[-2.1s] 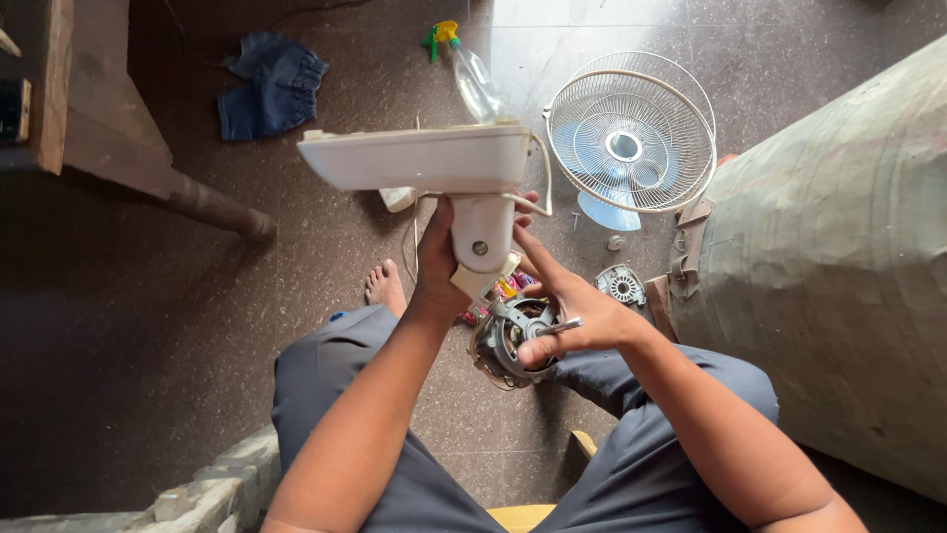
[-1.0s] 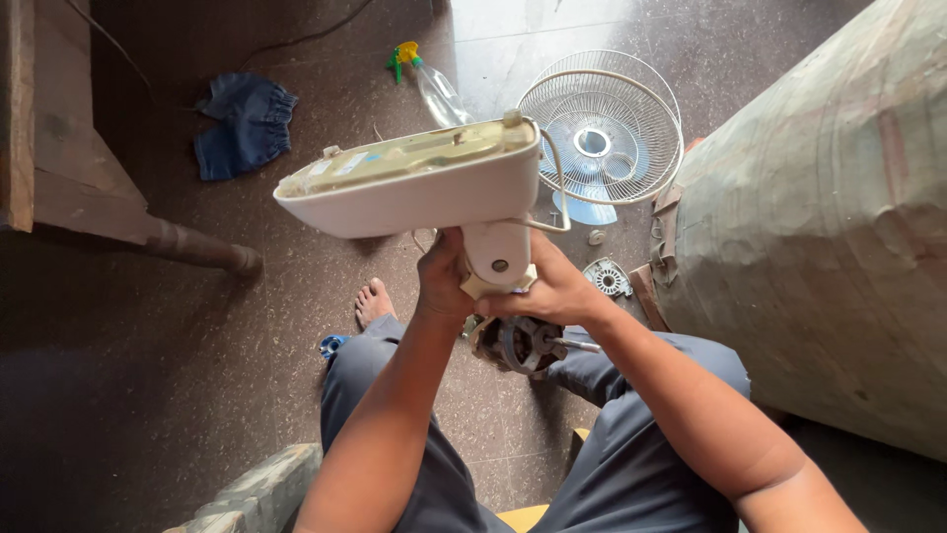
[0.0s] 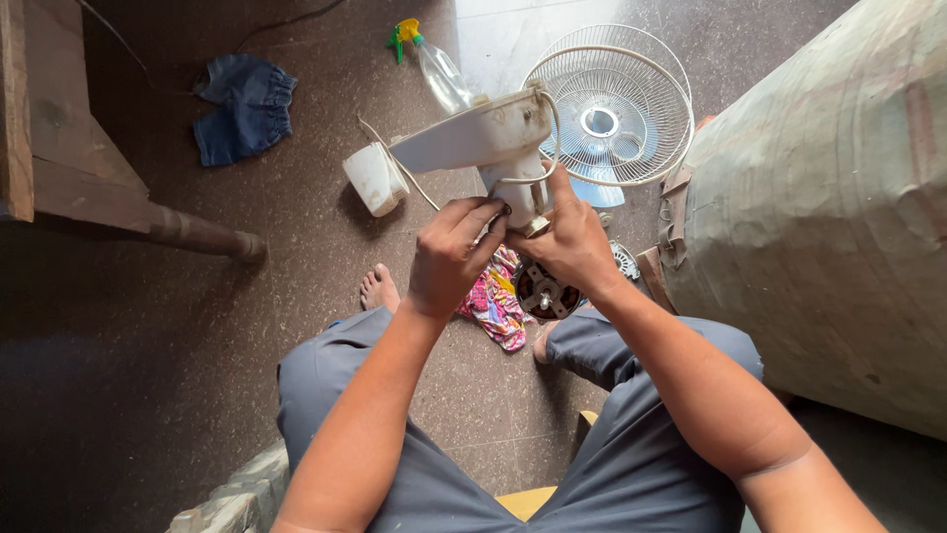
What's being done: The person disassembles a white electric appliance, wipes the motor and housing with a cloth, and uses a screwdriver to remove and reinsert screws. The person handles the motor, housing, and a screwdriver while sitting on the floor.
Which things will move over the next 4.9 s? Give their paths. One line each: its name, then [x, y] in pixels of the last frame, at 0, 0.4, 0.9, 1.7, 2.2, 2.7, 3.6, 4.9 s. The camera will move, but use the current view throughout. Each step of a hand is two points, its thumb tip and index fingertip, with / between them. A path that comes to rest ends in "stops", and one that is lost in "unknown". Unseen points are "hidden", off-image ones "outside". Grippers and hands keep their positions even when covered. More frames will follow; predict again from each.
white fan base with blue panel: [481, 142] [476, 147] [469, 148] [459, 171] [413, 164] [356, 164] [375, 171] [421, 181]
metal fan motor: [547, 290] [544, 292] [545, 286] [511, 326] [475, 309] [449, 276] [460, 299] [490, 311]
yellow-handled screwdriver: hidden hidden hidden hidden hidden [462, 213] [503, 157] [464, 213]
left hand: [499, 222]/[496, 204] [503, 227]/[493, 211] [491, 211]/[491, 227] [509, 236]/[517, 253] [450, 221]/[471, 235] [439, 218]/[440, 226] [448, 229]/[440, 231] [493, 244]/[447, 232]
right hand: [500, 236]/[534, 161] [505, 233]/[535, 167] [504, 242]/[518, 164] [503, 261]/[504, 223] [540, 211]/[542, 194] [531, 276]/[525, 254] [511, 156]/[517, 149] [505, 197]/[529, 175]

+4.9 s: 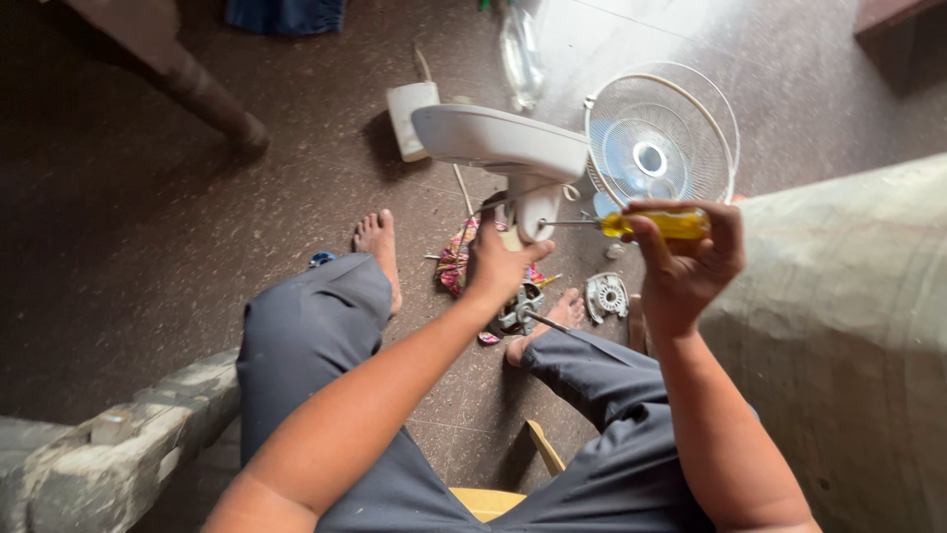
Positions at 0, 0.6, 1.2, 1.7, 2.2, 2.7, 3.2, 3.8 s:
metal fan motor: [518, 308] [478, 280] [519, 309] [521, 313] stops
yellow-handled screwdriver: [636, 225] [622, 244] [628, 239] [621, 246] [618, 239] [617, 230] [627, 233] [630, 233]
left hand: [552, 245]/[505, 211] [547, 241]/[510, 220] [553, 252]/[528, 228] [550, 248]/[531, 237] stops
right hand: [638, 215]/[675, 204] [665, 226]/[697, 227] [621, 229]/[669, 222] [594, 244]/[633, 232] [595, 241]/[626, 223] [597, 242]/[628, 205] [614, 234]/[634, 210] [617, 237]/[641, 188]

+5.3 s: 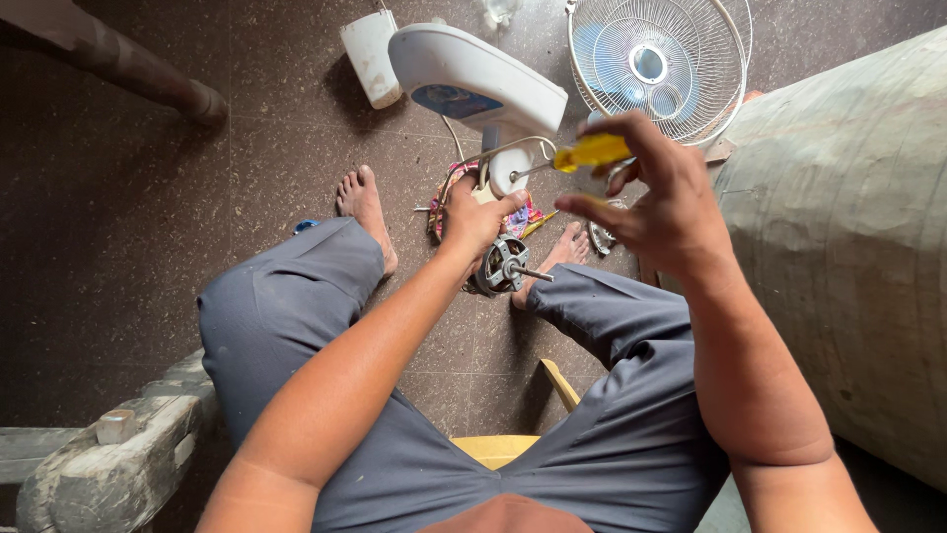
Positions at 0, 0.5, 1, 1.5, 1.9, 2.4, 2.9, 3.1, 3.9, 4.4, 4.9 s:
white fan base with blue panel: [479, 86] [475, 85] [480, 86] [480, 82] [477, 82] [477, 79] [476, 74] [478, 60] [667, 59] [644, 23] [749, 112]
metal fan motor: [500, 266] [498, 264] [499, 264] [499, 264] [496, 262] [495, 262] [498, 256] [496, 253] [449, 189] [466, 196] [454, 209]
yellow-handled screwdriver: [584, 154] [593, 180] [591, 173] [597, 175] [595, 178] [594, 181] [585, 161] [539, 237] hidden hidden hidden
left hand: [524, 196]/[508, 181] [516, 196]/[500, 183] [519, 199]/[501, 183] [516, 196]/[499, 180] [512, 194]/[495, 180] [513, 192]/[497, 180] [511, 187]/[499, 177] [501, 165]/[499, 164] [525, 230]/[532, 166] [547, 217]/[548, 143] [540, 242]/[552, 200]
right hand: [569, 191]/[587, 124] [584, 169]/[591, 99] [602, 157]/[594, 149] [595, 179]/[573, 126] [592, 179]/[575, 117] [583, 191]/[577, 143] [583, 175]/[586, 160] [531, 204]/[536, 199] [607, 146]/[581, 118] [581, 126]/[561, 133] [654, 172]/[599, 132]

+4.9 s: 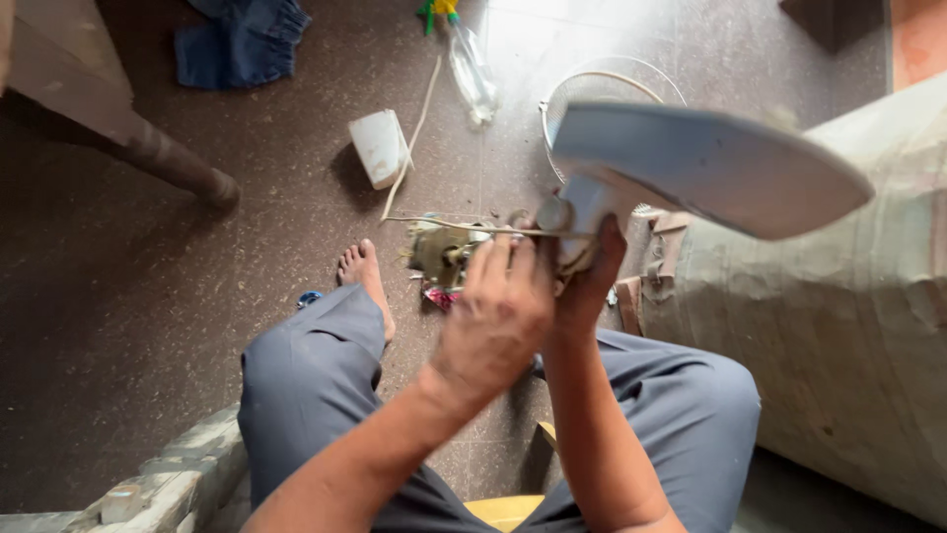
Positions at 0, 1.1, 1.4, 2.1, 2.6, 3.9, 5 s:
white fan base with blue panel: [684, 170] [679, 133] [671, 131] [669, 128] [687, 129] [568, 114] [368, 120]
metal fan motor: [450, 258] [462, 305] [464, 300] [473, 298] [477, 307] [477, 339] [467, 283]
left hand: [527, 281]/[535, 245] [452, 256]/[491, 253] [449, 259]/[485, 245] [458, 276]/[482, 231] [459, 290]/[480, 240] [503, 281]/[471, 219] [383, 187]/[423, 174]
right hand: [616, 220]/[568, 189] [664, 202]/[575, 189] [657, 196]/[570, 183] [644, 192]/[567, 157] [641, 189]/[574, 161] [564, 194]/[530, 191] [459, 195]/[446, 186]

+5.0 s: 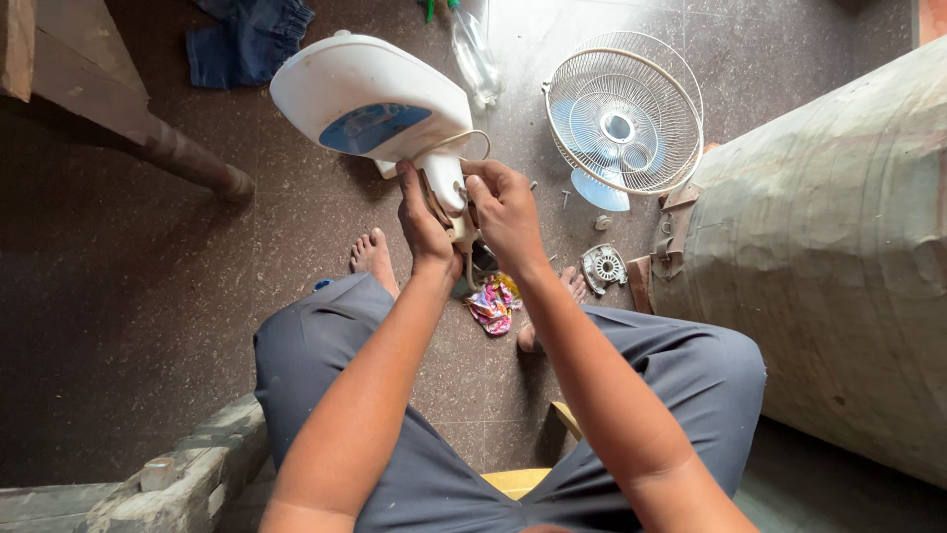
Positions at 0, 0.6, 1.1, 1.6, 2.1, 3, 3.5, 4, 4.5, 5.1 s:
white fan base with blue panel: [382, 107] [352, 113] [355, 118] [373, 118] [421, 132] [454, 115] [454, 114] [469, 122] [503, 131] [539, 160]
metal fan motor: [479, 259] [462, 242] [464, 222] [473, 249] [468, 298] [496, 269] [500, 280] [516, 305] [538, 330] [533, 350]
metal pivot screw: [465, 192] [469, 199] [535, 235] hidden hidden hidden hidden hidden hidden hidden
left hand: [397, 169]/[435, 157] [375, 163]/[415, 169] [378, 152]/[414, 162] [389, 165]/[438, 182] [436, 182]/[469, 191] [476, 183]/[494, 165] [488, 185]/[496, 189] [479, 181]/[475, 173] [488, 187]/[479, 183] [485, 186]/[469, 185]
right hand: [468, 174]/[457, 166] [484, 179]/[479, 172] [536, 232]/[535, 228] [516, 169]/[518, 153] [476, 261]/[488, 187] [496, 256]/[505, 193] [505, 255]/[505, 205] [500, 251]/[506, 223] [509, 257]/[520, 265] [504, 264]/[501, 285]

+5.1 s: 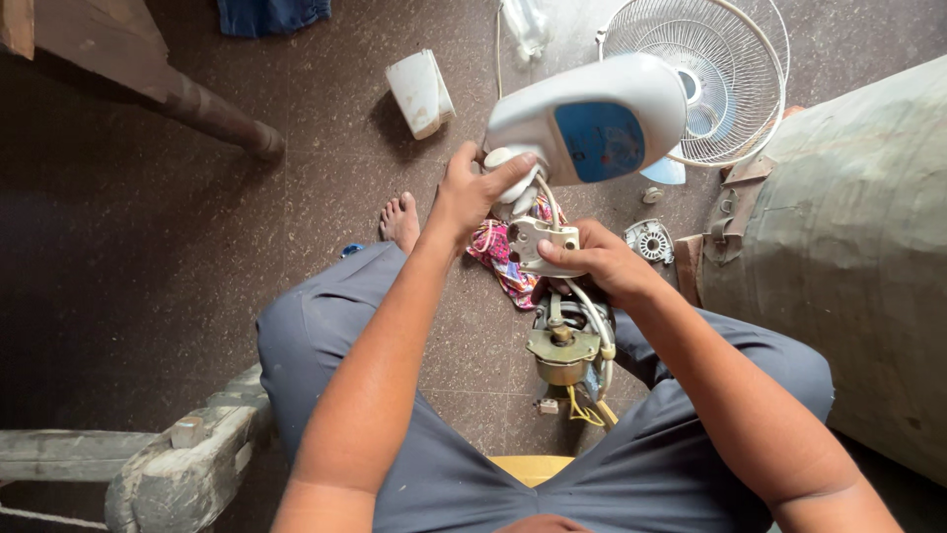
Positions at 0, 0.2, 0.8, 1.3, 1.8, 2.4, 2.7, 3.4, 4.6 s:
white fan base with blue panel: [589, 126] [583, 149] [592, 137] [555, 184] [578, 167] [578, 167] [578, 167] [578, 167] [457, 91]
metal fan motor: [568, 343] [567, 349] [563, 347] [570, 351] [563, 338] [553, 311] [534, 294] [525, 311] [488, 219]
left hand: [525, 160]/[507, 156] [530, 168]/[492, 166] [529, 159]/[493, 167] [521, 149]/[510, 161] [499, 154]/[473, 134] [559, 259]/[575, 229] [548, 234]/[574, 207] [544, 257]/[582, 240] [467, 152]/[467, 142]
right hand: [542, 248]/[536, 269] [536, 250]/[529, 269] [536, 250]/[522, 269] [551, 240]/[525, 239] [555, 235]/[534, 220] [587, 202]/[566, 200] [573, 195]/[549, 192] [644, 131]/[633, 142] [548, 235]/[557, 225]

